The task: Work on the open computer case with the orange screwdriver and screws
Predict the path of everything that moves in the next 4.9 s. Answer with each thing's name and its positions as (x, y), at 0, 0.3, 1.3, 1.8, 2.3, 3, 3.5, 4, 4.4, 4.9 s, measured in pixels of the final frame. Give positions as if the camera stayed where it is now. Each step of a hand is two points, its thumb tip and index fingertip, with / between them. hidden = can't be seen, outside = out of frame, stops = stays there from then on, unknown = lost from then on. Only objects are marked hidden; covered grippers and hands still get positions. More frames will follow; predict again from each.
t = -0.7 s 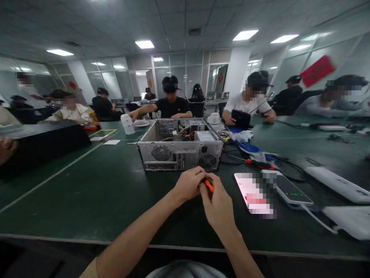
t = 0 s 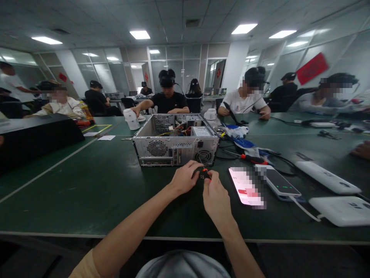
left hand: (198, 172)/(203, 166) (202, 179)/(202, 175) (204, 182)/(205, 177) (198, 175)/(202, 174) (193, 172)/(196, 169) (186, 160)/(187, 157) (186, 159)/(186, 154) (186, 157)/(185, 153) (186, 158)/(186, 155) (192, 155)/(193, 154)

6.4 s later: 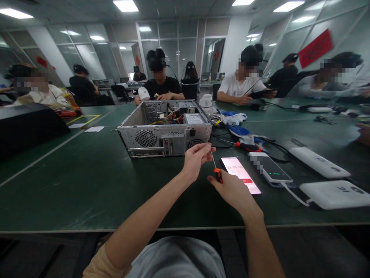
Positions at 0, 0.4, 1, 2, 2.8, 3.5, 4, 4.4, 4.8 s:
orange and black screwdriver: (217, 171) (213, 166) (216, 163) (216, 160) stops
left hand: (212, 145)/(211, 146) (202, 140)/(202, 139) (204, 139)/(203, 139) (210, 140)/(208, 135) (211, 141)/(209, 136) (213, 148)/(216, 151) (212, 147)/(214, 152) (212, 144)/(213, 152) (214, 147)/(215, 150)
right hand: (209, 177)/(217, 182) (209, 175)/(217, 167) (214, 173)/(219, 164) (212, 162)/(214, 155) (215, 158)/(212, 154) (216, 156)/(214, 151) (212, 167)/(216, 160) (219, 161)/(214, 157) (226, 162)/(220, 157)

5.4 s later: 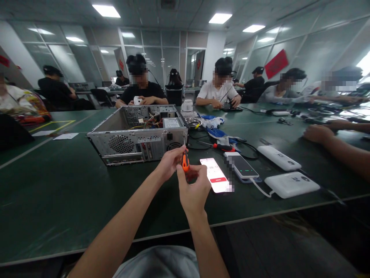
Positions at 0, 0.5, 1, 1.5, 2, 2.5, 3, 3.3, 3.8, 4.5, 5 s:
left hand: (187, 145)/(187, 152) (187, 153)/(193, 152) (192, 150)/(190, 154) (191, 150)/(191, 152) (191, 150)/(193, 150) (189, 148)/(194, 150) (193, 149)/(191, 152) (191, 146)/(189, 152) (189, 149)/(192, 150) (192, 148)/(192, 153) (192, 152)/(193, 153)
right hand: (181, 167)/(188, 168) (187, 164)/(185, 176) (185, 165)/(191, 167) (186, 165)/(196, 159) (191, 161)/(191, 172) (190, 161)/(192, 169) (186, 166)/(193, 161) (185, 165)/(192, 164) (194, 160)/(189, 170) (188, 162)/(194, 160) (194, 159)/(191, 169)

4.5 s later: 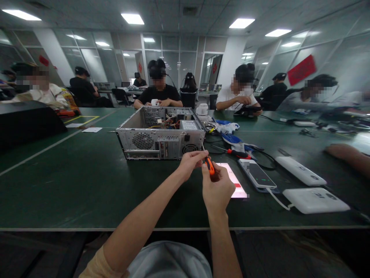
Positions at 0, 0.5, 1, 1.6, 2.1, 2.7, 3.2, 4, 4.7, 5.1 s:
orange and black screwdriver: (209, 164) (207, 163) (207, 160) (207, 162) (206, 160) (207, 161) (207, 161) (208, 163) (210, 153) (212, 158)
left hand: (210, 151)/(208, 156) (210, 155)/(209, 156) (209, 153)/(207, 156) (207, 150)/(205, 156) (205, 151)/(207, 152) (205, 150)/(205, 152) (205, 151)/(205, 153) (206, 153)/(208, 152) (191, 160)/(193, 158) (189, 168)/(189, 169)
right hand: (205, 164)/(210, 163) (212, 162)/(207, 171) (208, 162)/(203, 171) (202, 165)/(210, 165) (205, 166)/(208, 162) (205, 166)/(208, 162) (205, 167)/(209, 162) (205, 168)/(207, 156) (214, 157)/(210, 157) (211, 160)/(209, 157)

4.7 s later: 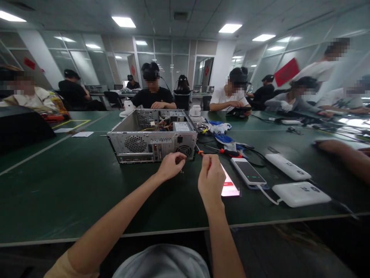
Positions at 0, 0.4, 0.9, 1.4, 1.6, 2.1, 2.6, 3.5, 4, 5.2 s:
orange and black screwdriver: (202, 154) (205, 159) (205, 155) (199, 156) (199, 156) (199, 161) (202, 159) stops
left hand: (185, 161)/(187, 159) (183, 170)/(183, 170) (182, 173)/(185, 172) (176, 175)/(186, 168) (179, 175)/(185, 172) (181, 173)/(184, 172) (176, 171)/(183, 167) (184, 174)/(186, 173) (183, 173)/(189, 161) (178, 165)/(184, 158)
right hand: (206, 157)/(203, 158) (204, 161)/(201, 157) (203, 151)/(199, 149) (200, 156)/(193, 152) (201, 157)/(195, 153) (199, 159)/(192, 154) (202, 158)/(199, 151) (200, 161)/(199, 155) (199, 159)/(200, 149) (201, 158)/(198, 155)

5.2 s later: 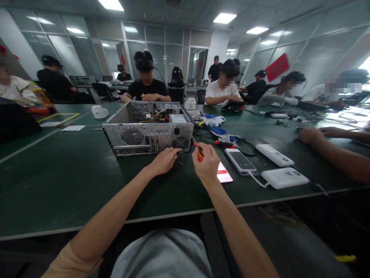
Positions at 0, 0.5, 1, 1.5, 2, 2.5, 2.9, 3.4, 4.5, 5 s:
left hand: (175, 156)/(181, 150) (175, 155)/(178, 155) (178, 156)/(178, 157) (176, 158)/(180, 157) (176, 159)/(178, 160) (176, 160)/(181, 156) (177, 161)/(183, 154) (182, 151)/(184, 140) (196, 143)/(196, 143) (195, 143)/(195, 140)
right hand: (198, 148)/(195, 146) (195, 152)/(190, 151) (190, 150)/(191, 148) (194, 149)/(194, 148) (197, 149)/(194, 147) (195, 148)/(195, 147) (199, 148)/(205, 136) (200, 148)/(205, 141) (196, 152)/(200, 140) (198, 152)/(199, 150)

